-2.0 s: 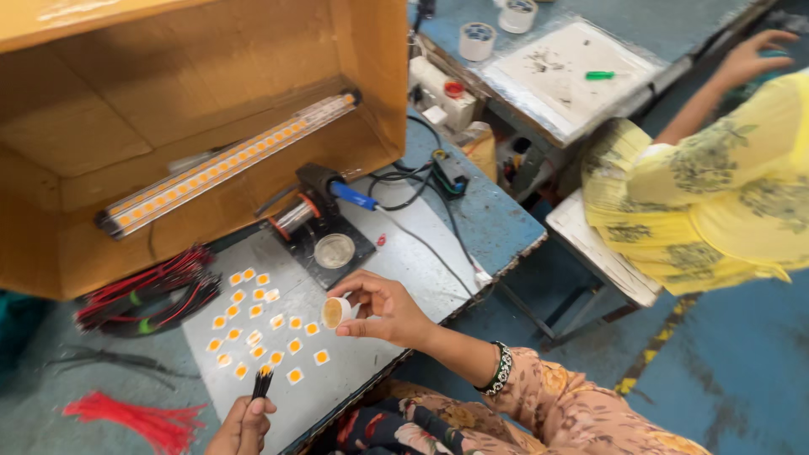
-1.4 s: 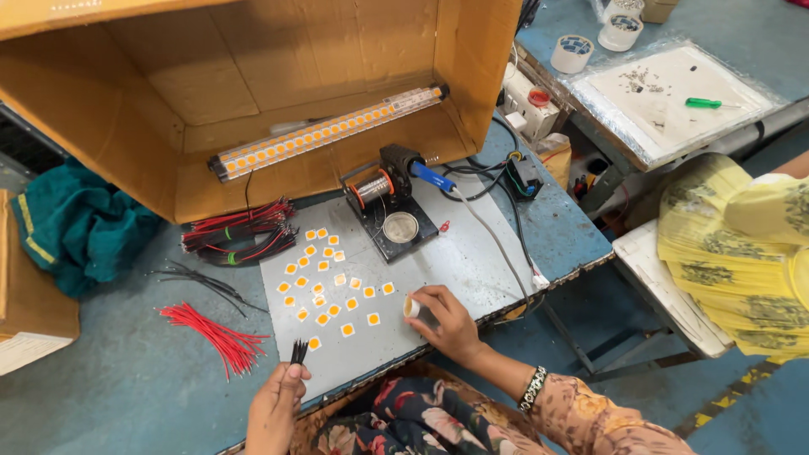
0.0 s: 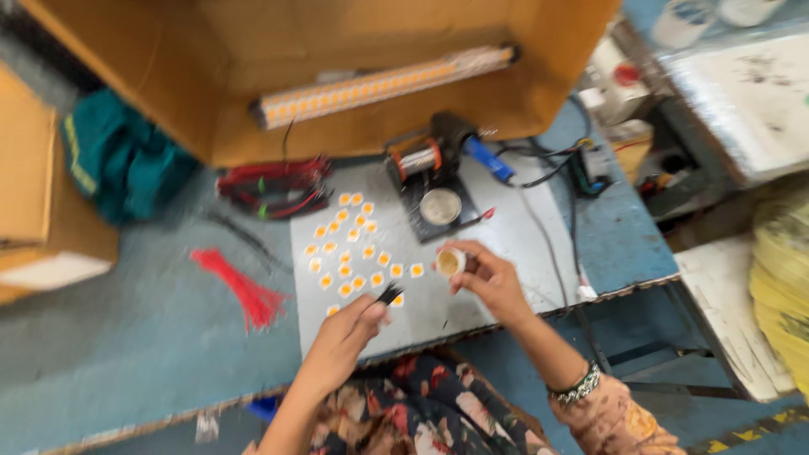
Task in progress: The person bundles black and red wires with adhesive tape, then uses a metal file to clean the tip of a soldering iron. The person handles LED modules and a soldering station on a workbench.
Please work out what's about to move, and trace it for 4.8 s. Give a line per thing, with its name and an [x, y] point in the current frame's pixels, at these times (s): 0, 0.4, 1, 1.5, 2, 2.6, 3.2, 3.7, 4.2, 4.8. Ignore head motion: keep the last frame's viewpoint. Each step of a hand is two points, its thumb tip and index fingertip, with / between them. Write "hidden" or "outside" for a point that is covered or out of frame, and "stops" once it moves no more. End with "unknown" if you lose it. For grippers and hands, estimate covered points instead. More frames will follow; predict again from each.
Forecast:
small white cup of flux paste: [450, 262] [435, 273] [430, 277] [428, 282] [422, 288] [431, 275] [417, 289] stops
bundle of short black wires: [382, 302] [409, 303] [411, 301] [408, 303] [406, 305] [401, 306] [398, 316] [401, 319] [392, 320] [392, 321]
left hand: [375, 312]/[382, 326] [404, 307]/[409, 324] [406, 306]/[413, 328] [403, 308]/[410, 326] [403, 307]/[410, 326] [396, 309]/[405, 328] [393, 320]/[402, 345] [395, 321]/[403, 348] [390, 327]/[383, 337] [390, 326]/[382, 339]
right hand: [454, 281]/[448, 250] [442, 291]/[431, 264] [440, 294]/[425, 263] [437, 298]/[422, 271] [431, 302]/[412, 280] [438, 289]/[427, 261] [429, 306]/[411, 276] [429, 308]/[411, 279] [427, 295]/[415, 282] [415, 292]/[413, 291]

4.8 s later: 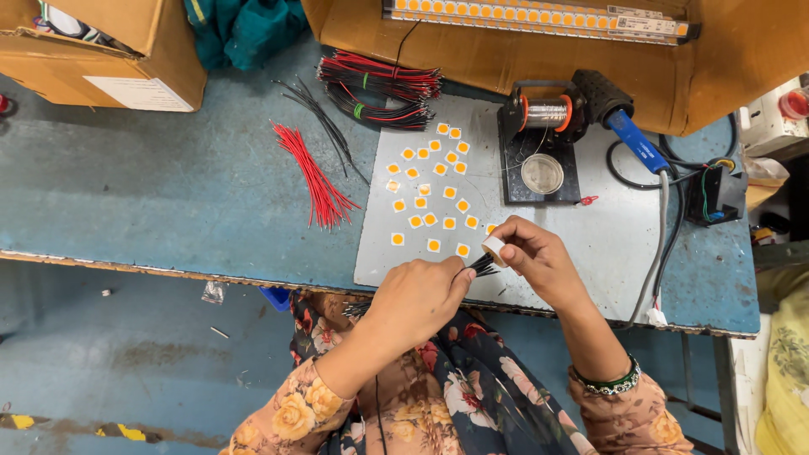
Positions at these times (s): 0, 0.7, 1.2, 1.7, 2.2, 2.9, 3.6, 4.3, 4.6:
left hand: [472, 273]/[453, 282] [462, 266]/[455, 281] stops
right hand: [502, 249]/[492, 246] [523, 239]/[499, 232] [507, 270]/[494, 238] [498, 278]/[496, 246] [499, 276]/[496, 247] [502, 280]/[499, 254] [509, 269]/[501, 237] [510, 267]/[492, 239] [504, 263]/[487, 239]

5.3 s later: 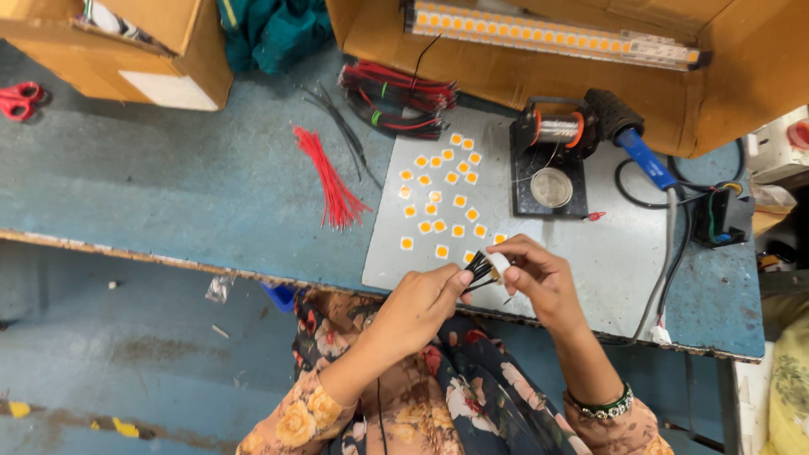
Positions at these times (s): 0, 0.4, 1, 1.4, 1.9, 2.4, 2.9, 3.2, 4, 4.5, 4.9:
small white cup of flux paste: [498, 267] [524, 259] [537, 250] [562, 257] [523, 218] [538, 225] [550, 225] [546, 228] [550, 236] [515, 250] [548, 246]
bundle of short black wires: [471, 272] [441, 269] [428, 272] [370, 247] [421, 242] [430, 249] [452, 255] [482, 248] [451, 249] [448, 256] [422, 253]
left hand: [464, 274]/[460, 299] [438, 269]/[433, 293] [424, 269]/[422, 295] [359, 257]/[363, 271] [414, 246]/[415, 269] [425, 252]/[423, 276] [451, 253]/[445, 278] [479, 249]/[477, 267] [447, 254]/[444, 265] [447, 262]/[444, 265] [420, 256]/[419, 265]
right hand: [508, 271]/[492, 252] [541, 254]/[516, 243] [558, 250]/[536, 234] [577, 258]/[556, 244] [557, 219]/[519, 206] [560, 226]/[535, 210] [561, 232]/[552, 210] [554, 240]/[544, 213] [548, 252]/[541, 221] [521, 256]/[511, 231] [557, 251]/[545, 229]

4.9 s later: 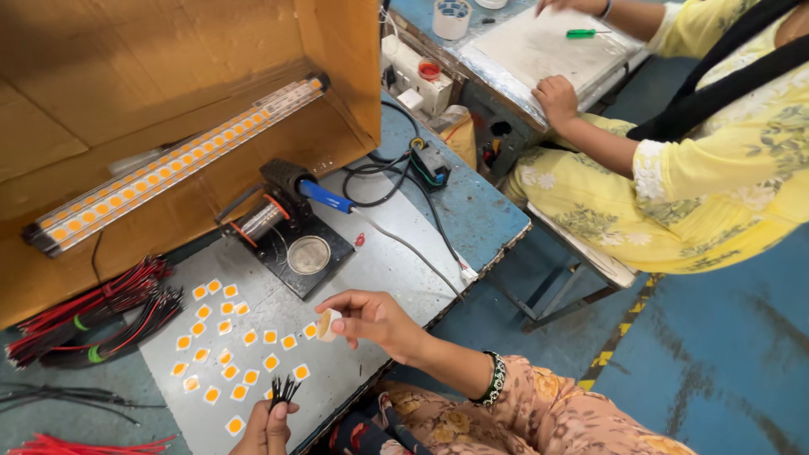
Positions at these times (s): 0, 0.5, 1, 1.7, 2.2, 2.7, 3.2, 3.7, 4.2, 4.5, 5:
small white cup of flux paste: [329, 325] [336, 313] [468, 201] [395, 233] stops
bundle of short black wires: [281, 398] [284, 394] [238, 430] [248, 402] [238, 416] [227, 422] [223, 427] [223, 423] [237, 419] outside outside
left hand: [279, 405]/[290, 409] [282, 403]/[292, 405] [259, 418]/[284, 417] [247, 403]/[263, 407] [247, 394]/[262, 398] [246, 416]/[269, 416] [263, 386]/[286, 399] [267, 389]/[285, 409] [281, 401]/[294, 395] [237, 424]/[256, 422] outside
right hand: [336, 324]/[320, 310] [346, 326]/[328, 294] [459, 223]/[456, 184] [430, 220]/[434, 211] [424, 292]/[414, 309] [498, 236]/[481, 230] [287, 382]/[268, 376] [275, 384]/[267, 398] [293, 362]/[290, 372] [286, 374]/[273, 369] [283, 379]/[297, 390]

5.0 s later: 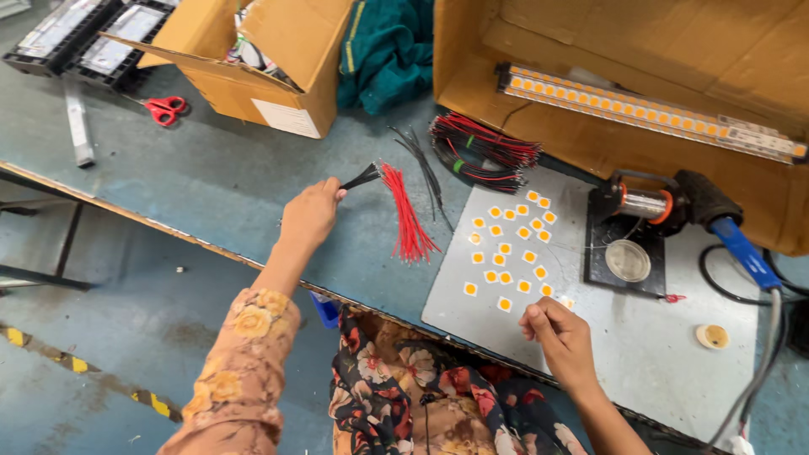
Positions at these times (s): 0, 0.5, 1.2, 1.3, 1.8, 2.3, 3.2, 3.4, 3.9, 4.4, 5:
bundle of short black wires: [350, 183] [338, 191] [326, 208] [327, 208] [336, 207] [339, 210] [367, 195] [358, 201] stops
bundle of short red wires: [404, 212] [400, 205] [385, 184] [386, 183] [384, 185] [388, 183] [567, 285] [575, 286] [596, 294] [569, 352] [551, 348]
left hand: [344, 190]/[333, 193] [333, 200]/[340, 214] [319, 220]/[330, 232] [320, 221]/[330, 232] [329, 221]/[337, 233] [333, 220]/[341, 232] [372, 208]/[352, 198] [416, 222]/[398, 198] [561, 321]/[551, 317] [551, 327]/[561, 297] [581, 247]/[617, 190]
right hand: [533, 308]/[525, 323] [388, 216]/[415, 197] [390, 205]/[398, 192] [389, 203]/[400, 186] [396, 194]/[398, 187] [389, 198]/[401, 186] [566, 262]/[572, 293] [576, 263]/[576, 295] [600, 269]/[596, 301] [553, 329]/[564, 356] [524, 315]/[550, 334]

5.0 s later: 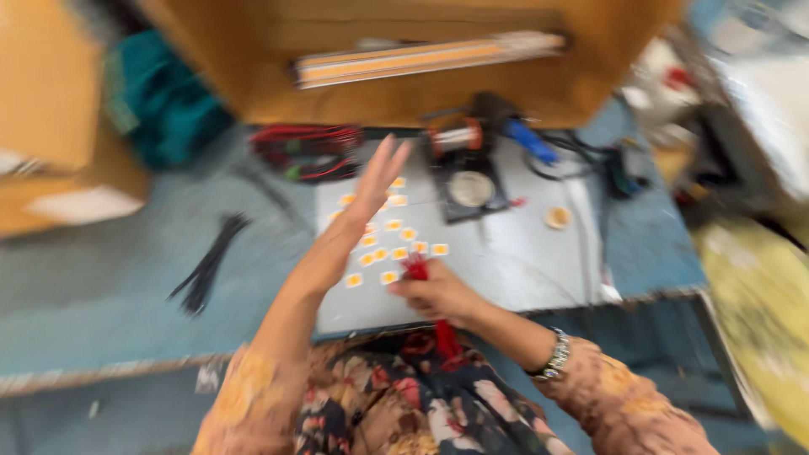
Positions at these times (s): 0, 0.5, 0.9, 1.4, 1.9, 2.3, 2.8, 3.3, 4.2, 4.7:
bundle of short red wires: [430, 303] [416, 304] [416, 309] [407, 311] [412, 303] [410, 300] [374, 299] [374, 296] [388, 298] [399, 299]
left hand: [359, 221]/[387, 154] [435, 239]/[435, 155] [435, 243]/[434, 158] [437, 237]/[429, 155] [428, 239]/[421, 149] [361, 210]/[340, 163] [373, 296]/[378, 304] [382, 297]/[369, 269] [388, 304]/[386, 312] [394, 310]/[397, 320]
right hand: [393, 289]/[421, 293] [375, 291]/[403, 292] [371, 289]/[394, 289] [371, 287]/[388, 288] [371, 284]/[391, 288] [385, 267]/[416, 279] [382, 248]/[389, 286] [387, 245]/[388, 283] [399, 256]/[375, 288] [387, 265]/[331, 268]

